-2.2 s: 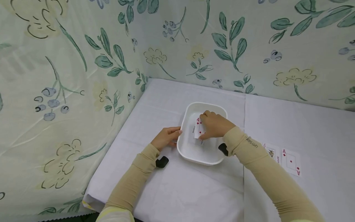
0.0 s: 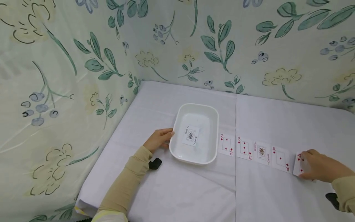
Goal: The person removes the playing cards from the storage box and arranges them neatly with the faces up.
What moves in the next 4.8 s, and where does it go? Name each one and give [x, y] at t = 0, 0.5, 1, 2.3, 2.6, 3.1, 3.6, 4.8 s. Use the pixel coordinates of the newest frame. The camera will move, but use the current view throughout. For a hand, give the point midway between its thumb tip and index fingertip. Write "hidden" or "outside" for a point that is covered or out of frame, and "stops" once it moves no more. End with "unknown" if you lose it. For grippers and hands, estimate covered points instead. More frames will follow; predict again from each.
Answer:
right hand: [305, 168] [302, 169] [295, 158] [196, 129] [189, 133] [188, 136] [188, 137] [193, 130]

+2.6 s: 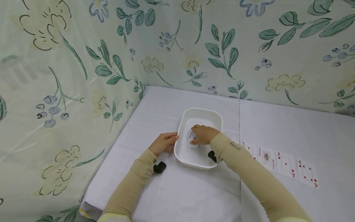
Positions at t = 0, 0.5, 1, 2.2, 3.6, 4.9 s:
black joker card: [194, 139] [193, 138] [192, 138] [195, 134] [266, 147] hidden
right hand: [193, 136] [192, 140] [192, 141] [197, 133] [270, 147] unknown

